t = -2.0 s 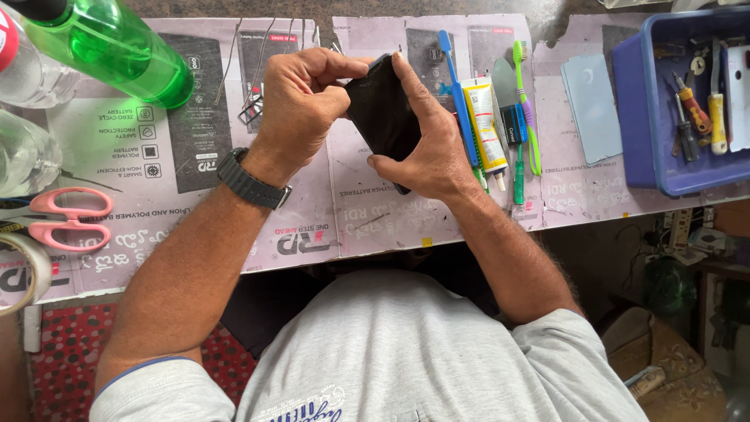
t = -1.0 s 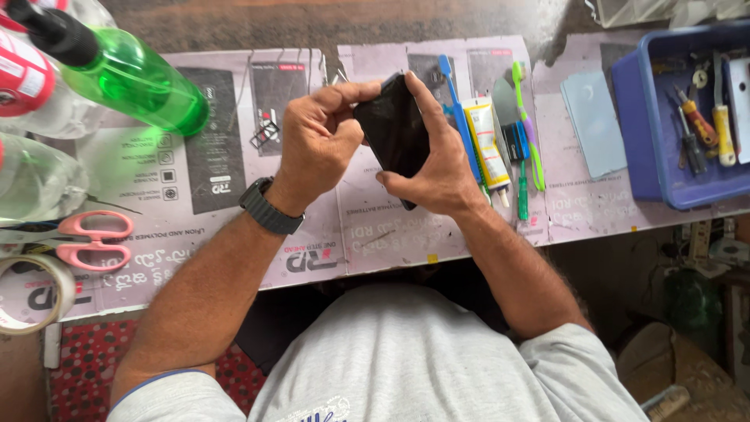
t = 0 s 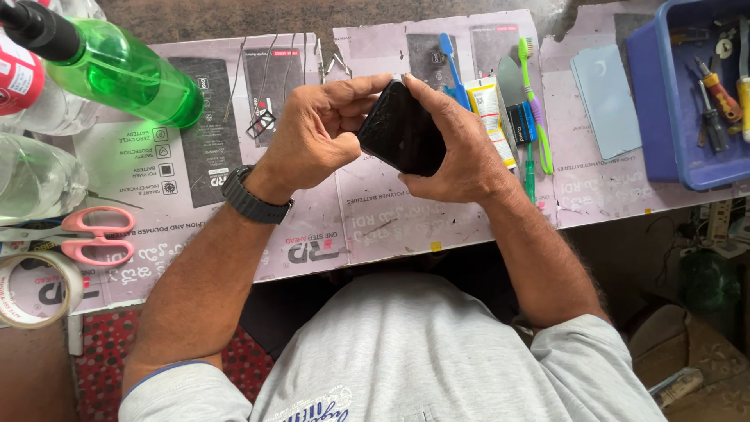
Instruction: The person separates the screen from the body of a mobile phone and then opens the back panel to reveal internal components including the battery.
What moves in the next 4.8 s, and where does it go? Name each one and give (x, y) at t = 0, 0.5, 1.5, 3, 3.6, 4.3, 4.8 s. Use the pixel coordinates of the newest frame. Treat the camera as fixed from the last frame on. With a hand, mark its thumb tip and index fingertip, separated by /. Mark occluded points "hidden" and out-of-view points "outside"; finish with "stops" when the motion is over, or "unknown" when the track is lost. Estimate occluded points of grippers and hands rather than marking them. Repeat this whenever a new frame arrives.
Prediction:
left hand: (354, 136)/(389, 79) (356, 137)/(387, 79) (350, 112)/(372, 76) (364, 122)/(378, 74) (362, 126)/(383, 97) (377, 139)/(392, 98) (382, 150)/(404, 107)
right hand: (406, 175)/(411, 77) (405, 174)/(411, 77) (388, 171)/(410, 67) (384, 168)/(417, 65) (380, 152)/(416, 69) (386, 136)/(421, 59) (397, 131)/(422, 67)

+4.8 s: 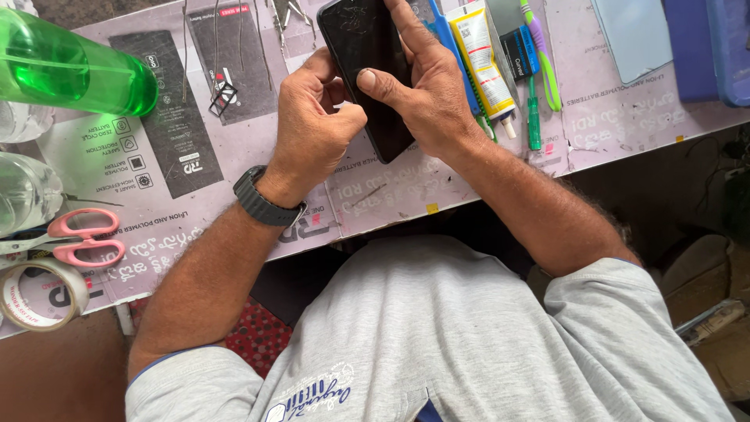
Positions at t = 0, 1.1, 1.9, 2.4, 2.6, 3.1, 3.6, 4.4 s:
black smartphone: (369, 70) (379, 63) (388, 49) (357, 66) (358, 73) (355, 69) (356, 67) (362, 71)
left hand: (355, 110)/(371, 53) (365, 113)/(372, 45) (374, 130)/(375, 53) (304, 72)/(314, 2) (307, 78)/(315, 16) (310, 70)/(313, 8) (313, 66)/outside (302, 54)/(313, 22)
right hand: (364, 86)/outside (353, 84)/(367, 5) (365, 58)/outside (343, 119)/outside (343, 122)/outside (334, 120)/outside (334, 110)/outside (345, 120)/outside

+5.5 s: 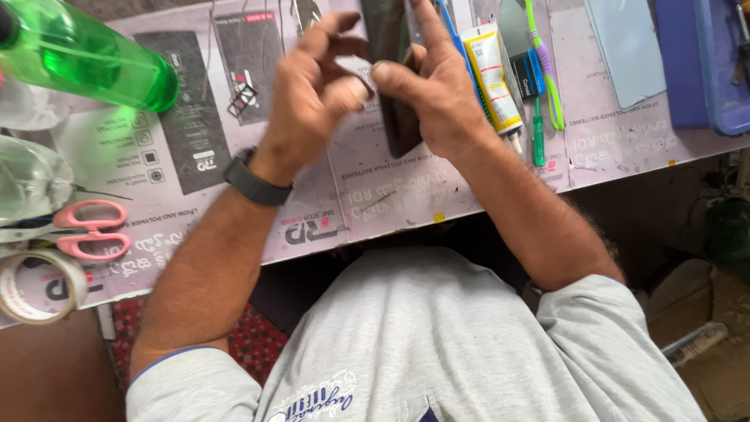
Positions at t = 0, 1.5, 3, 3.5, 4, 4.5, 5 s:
black smartphone: (393, 68) (402, 51) (372, 134) (372, 133) (375, 135) (381, 132) (384, 129)
left hand: (362, 85)/(357, 12) (318, 90)/(335, 67) (303, 124)/(330, 112) (304, 128)/(313, 91) (309, 131)/(308, 86) (326, 126)/(338, 103) (328, 130)/(338, 102)
right hand: (371, 83)/outside (423, 18)/outside (392, 146)/(369, 83) (398, 148)/(370, 88) (398, 148)/(372, 92) (400, 148)/(374, 85) (404, 144)/(377, 83)

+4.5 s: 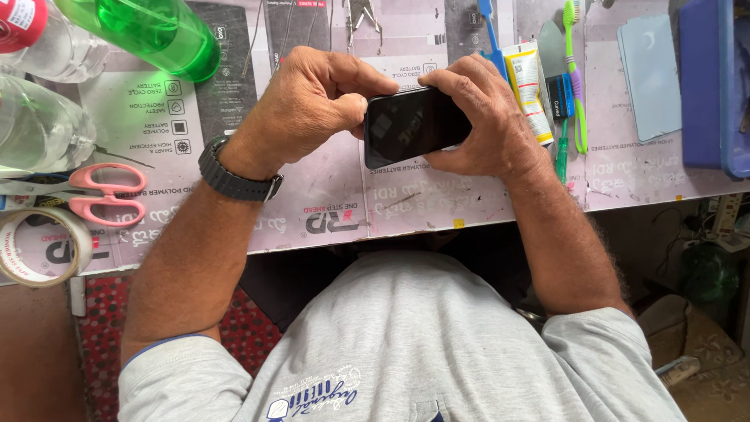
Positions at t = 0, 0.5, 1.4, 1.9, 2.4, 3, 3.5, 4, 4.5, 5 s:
black smartphone: (422, 125) (425, 123) (424, 123) (430, 104) (428, 99) (409, 88) (406, 86) (407, 91) (405, 81) (407, 82)
left hand: (376, 109)/(391, 90) (375, 114)/(390, 88) (373, 110)/(390, 88) (369, 113)/(398, 88) (364, 110)/(397, 71) (343, 73)/(371, 34) (342, 68)/(371, 32) (344, 78)/(370, 41) (341, 61)/(369, 28) (347, 70)/(367, 28)
right hand: (429, 146)/(424, 79) (434, 143)/(427, 78) (431, 144)/(428, 78) (422, 135)/(437, 59) (423, 136)/(438, 57) (405, 147)/(421, 48) (394, 145)/(418, 55) (402, 143)/(423, 48) (393, 138)/(420, 45) (392, 140)/(422, 43)

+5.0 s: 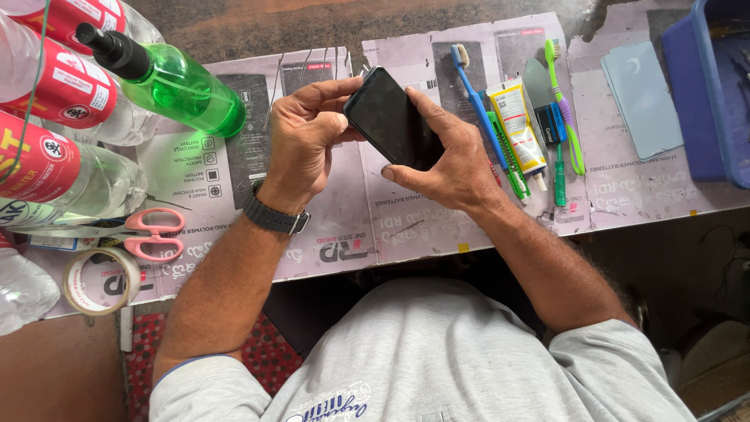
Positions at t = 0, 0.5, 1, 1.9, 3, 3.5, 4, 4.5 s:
black smartphone: (395, 123) (395, 124) (394, 123) (392, 122) (390, 122) (384, 118) stops
left hand: (341, 119)/(355, 83) (340, 125)/(355, 88) (337, 122)/(354, 86) (335, 118)/(353, 85) (336, 114)/(350, 78) (349, 123)/(351, 73) (353, 126)/(352, 69) (366, 137)/(364, 74)

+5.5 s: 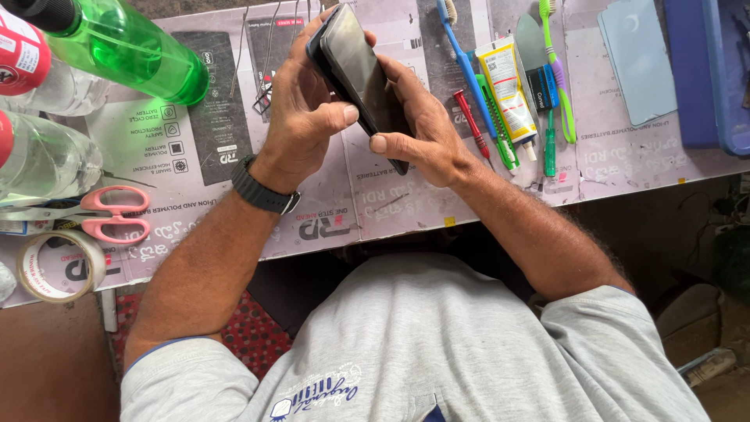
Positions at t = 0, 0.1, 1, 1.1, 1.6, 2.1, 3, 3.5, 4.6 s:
black smartphone: (361, 84) (359, 83) (389, 88) (397, 88) (406, 79) (411, 78) (378, 105) (367, 118) (369, 118)
left hand: (352, 117)/(341, 21) (352, 117)/(341, 22) (406, 147)/(405, 94) (400, 141)/(422, 116) (402, 141)/(429, 136) (399, 138)/(428, 129) (373, 112)/(360, 27) (365, 119)/(355, 19) (367, 117)/(349, 22)
right hand: (373, 143)/(375, 58) (375, 142)/(373, 60) (435, 57)/(405, 40) (433, 53)/(395, 41) (426, 107)/(408, 27) (428, 117)/(411, 20) (391, 153)/(383, 31) (390, 163)/(369, 42) (398, 157)/(366, 47)

